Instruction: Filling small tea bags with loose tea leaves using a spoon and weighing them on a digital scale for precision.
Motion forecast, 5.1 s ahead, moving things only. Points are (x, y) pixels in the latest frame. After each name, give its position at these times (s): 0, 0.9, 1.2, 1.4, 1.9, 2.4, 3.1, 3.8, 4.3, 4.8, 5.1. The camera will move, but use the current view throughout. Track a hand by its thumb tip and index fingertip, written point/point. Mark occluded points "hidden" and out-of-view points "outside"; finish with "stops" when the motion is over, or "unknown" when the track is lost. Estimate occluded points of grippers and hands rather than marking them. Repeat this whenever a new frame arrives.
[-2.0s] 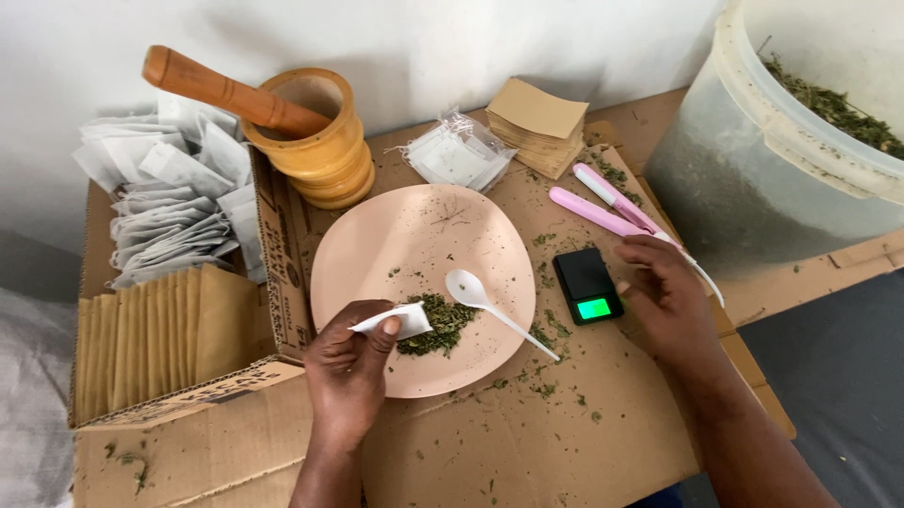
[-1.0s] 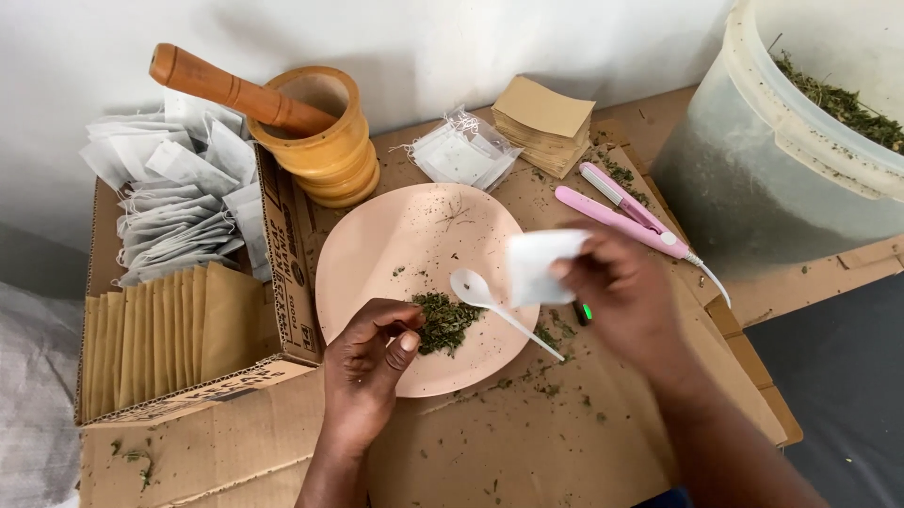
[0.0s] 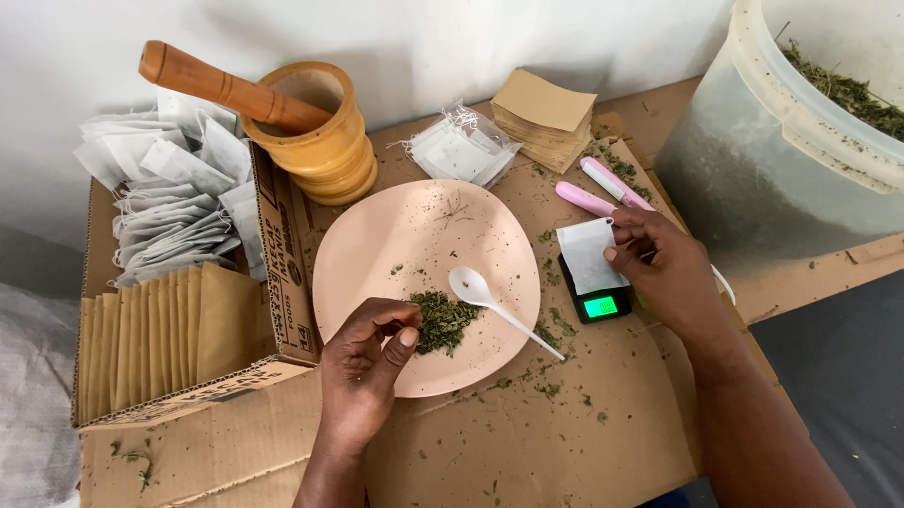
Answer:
white drawstring tea bag: (590, 255) (591, 258) (591, 258) (591, 258) (591, 258) (591, 258) (591, 258) (590, 258) (588, 249) (401, 311) (394, 311)
left hand: (413, 331)/(415, 313) (412, 329)/(415, 311) (411, 329)/(413, 311) (411, 330)/(414, 312) (413, 331)/(413, 313) (413, 329)/(413, 314) (411, 330)/(414, 314) (412, 331)/(413, 312) (413, 330)/(413, 312) (397, 329)/(371, 278) (373, 310)/(374, 299)
right hand: (611, 251)/(613, 218) (640, 241)/(640, 218) (639, 242)/(639, 218) (639, 243)/(639, 218) (640, 243)/(639, 219) (638, 243)/(639, 220) (639, 243)/(638, 220) (612, 239)/(597, 235) (629, 233)/(612, 224) (431, 351)/(409, 303) (470, 347)/(456, 311)

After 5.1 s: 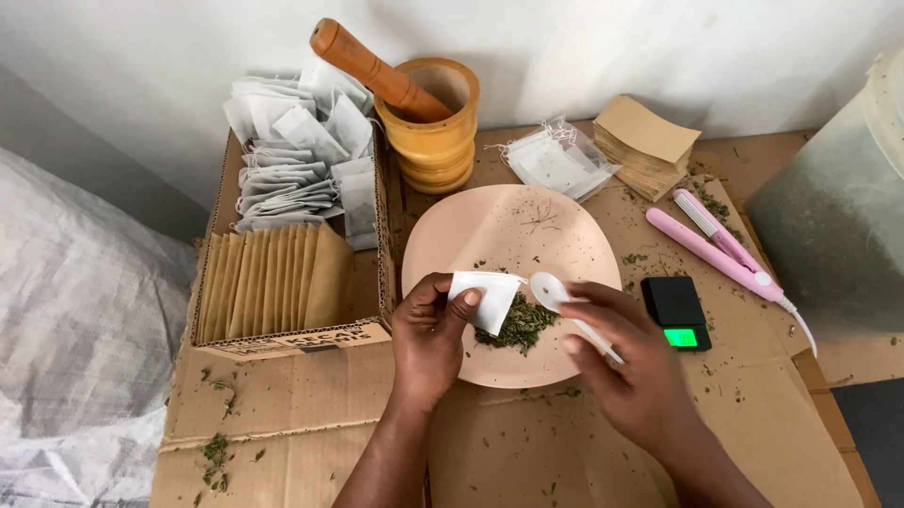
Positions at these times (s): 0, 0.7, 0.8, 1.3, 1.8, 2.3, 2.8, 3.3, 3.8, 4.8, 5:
white drawstring tea bag: (484, 299) (487, 294) (490, 295) (497, 297) (504, 299) (503, 284) (509, 291) (511, 293) (508, 291) (500, 285) (499, 283)
white plastic spoon: (572, 315) (564, 318) (570, 317) (642, 273) (579, 279) (580, 268) (578, 280) (576, 279) (584, 274) (603, 262) (606, 261)
left hand: (474, 293)/(473, 283) (466, 288)/(470, 316) (468, 287)/(464, 321) (475, 294)/(478, 297) (485, 291)/(489, 299) (489, 304)/(464, 254) (483, 301)/(464, 263) (485, 300)/(467, 264) (482, 298)/(465, 264) (476, 294)/(459, 261) (473, 293)/(456, 262)
right hand: (572, 343)/(559, 308) (605, 356)/(608, 340) (620, 349)/(619, 336) (710, 275)/(705, 266) (648, 270)/(615, 271) (663, 260)/(632, 262) (647, 267)/(618, 270) (646, 261)/(620, 264) (660, 257)/(631, 262) (688, 242)/(658, 246) (692, 242)/(661, 246)

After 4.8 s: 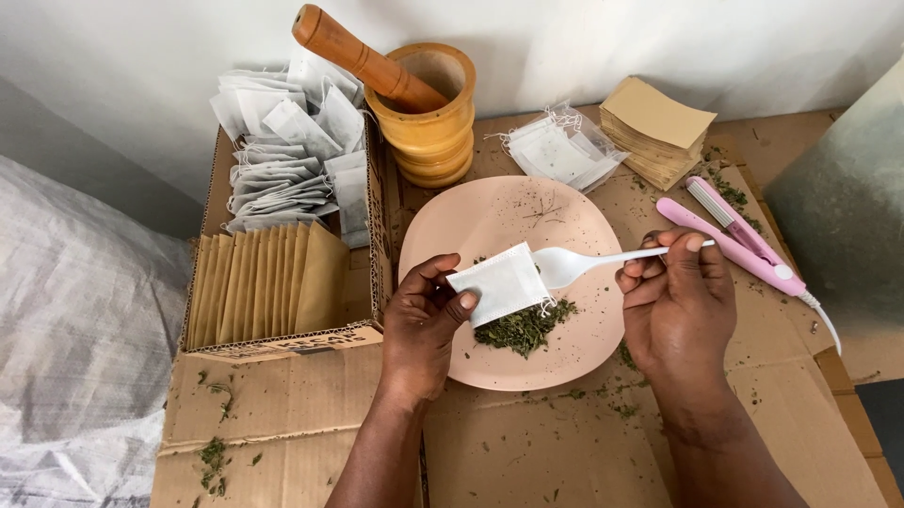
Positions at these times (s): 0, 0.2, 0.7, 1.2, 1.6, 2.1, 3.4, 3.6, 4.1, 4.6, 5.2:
white drawstring tea bag: (499, 284) (497, 282) (485, 270) (466, 261) (474, 266) (467, 272) (451, 270) stops
white plastic spoon: (607, 258) (611, 257) (618, 247) (582, 282) (575, 304) (579, 311) stops
left hand: (472, 295)/(454, 260) (469, 294)/(452, 261) (457, 291)/(445, 261) (448, 284)/(442, 268) (467, 298)/(459, 281) (485, 307)/(478, 273) (475, 299)/(474, 278) stops
right hand: (700, 237)/(667, 242) (704, 237)/(670, 241) (714, 232)/(686, 235) (635, 277)/(631, 280) (628, 335)/(624, 324) (714, 325)/(714, 311) (732, 301)/(696, 289) (733, 300)/(697, 288) (807, 314)/(726, 326) (780, 308)/(721, 326) (797, 313)/(729, 319)

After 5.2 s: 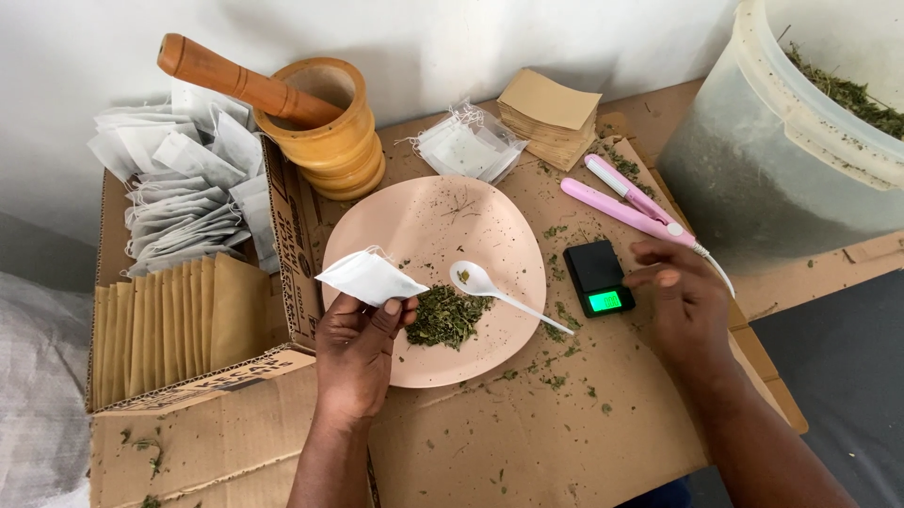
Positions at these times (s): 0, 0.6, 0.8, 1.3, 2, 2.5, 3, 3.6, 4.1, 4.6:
white drawstring tea bag: (369, 278) (419, 294) (454, 291) (615, 243) (597, 257) stops
left hand: (395, 302)/(394, 284) (436, 326)/(433, 293) (443, 330)/(440, 303) (425, 321)/(423, 296) (416, 318)/(412, 291) (405, 312)/(400, 286) stops
right hand: (672, 265)/(626, 280) (448, 322)/(444, 279) (480, 299)/(471, 285) (633, 250)/(627, 244) (614, 258)/(615, 237) (648, 247)/(642, 240) stops

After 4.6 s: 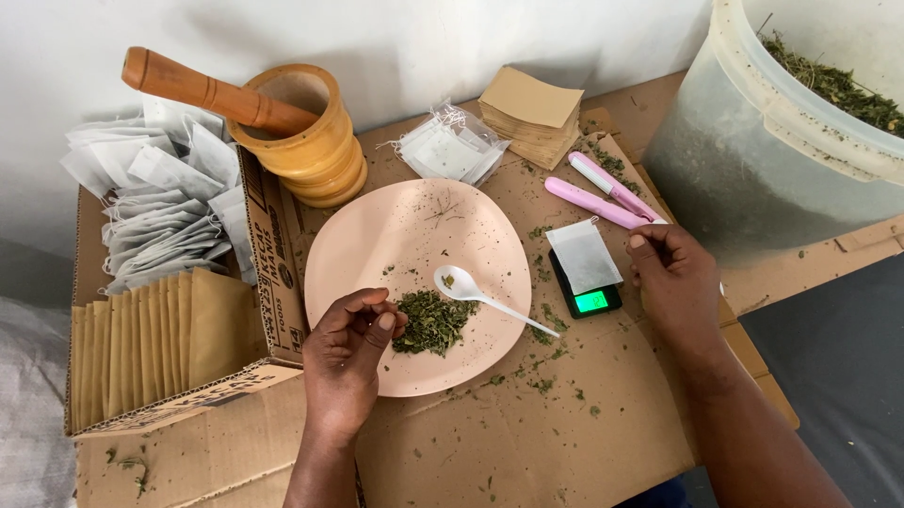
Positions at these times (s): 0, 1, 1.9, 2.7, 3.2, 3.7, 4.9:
white drawstring tea bag: (583, 257) (583, 257) (584, 255) (424, 281) (354, 300) (345, 306) (340, 304)
white plastic spoon: (486, 299) (486, 299) (486, 299) (486, 299) (486, 299) (486, 292) (455, 252)
left hand: (390, 319)/(385, 295) (390, 319)/(385, 296) (388, 318)/(385, 296) (398, 333)/(382, 279) (344, 307)/(346, 301) (325, 308)/(340, 311) (319, 306)/(337, 313)
right hand: (636, 240)/(629, 238) (615, 245)/(615, 238) (607, 254)/(608, 241) (461, 295)/(457, 273) (468, 295)/(464, 276) (492, 301)/(495, 289) (460, 248)/(448, 247)

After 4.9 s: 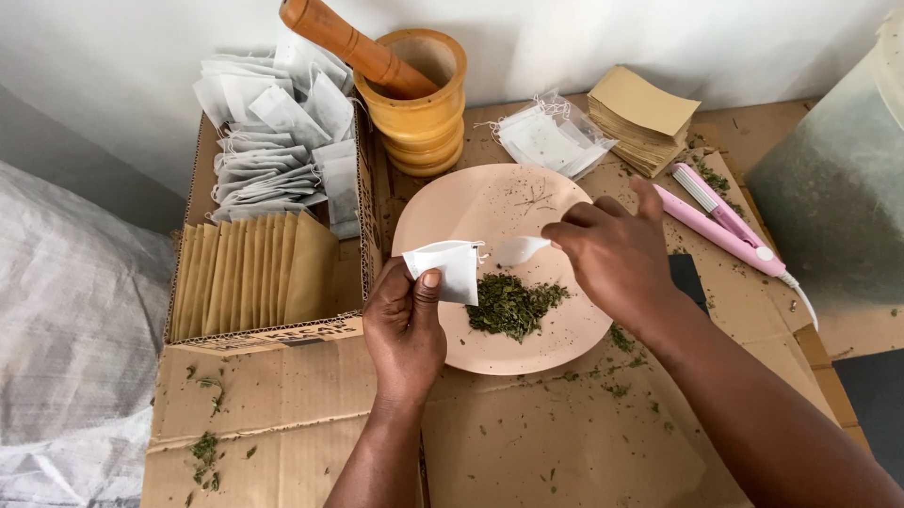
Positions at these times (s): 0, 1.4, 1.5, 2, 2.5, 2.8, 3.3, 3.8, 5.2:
white drawstring tea bag: (445, 271) (451, 273) (451, 273) (458, 277) (485, 289) (492, 294) (496, 297) (492, 289) (463, 279)
white plastic spoon: (544, 243) (570, 273) (568, 275) (578, 270) (607, 236) (585, 237) (569, 246) (567, 241) (558, 288)
left hand: (428, 268)/(441, 279) (434, 269)/(448, 283) (434, 268)/(447, 283) (438, 271)/(451, 283) (465, 281)/(473, 286) (472, 285)/(467, 307) (476, 286)/(473, 308) (470, 283)/(480, 288) (449, 273)/(456, 266)
right hand: (558, 239)/(546, 235) (589, 276)/(576, 271) (581, 278)/(570, 272) (591, 270)/(580, 263) (624, 245)/(606, 224) (605, 242)/(583, 229) (596, 243)/(569, 237) (586, 235)/(570, 233) (737, 278)/(694, 270)

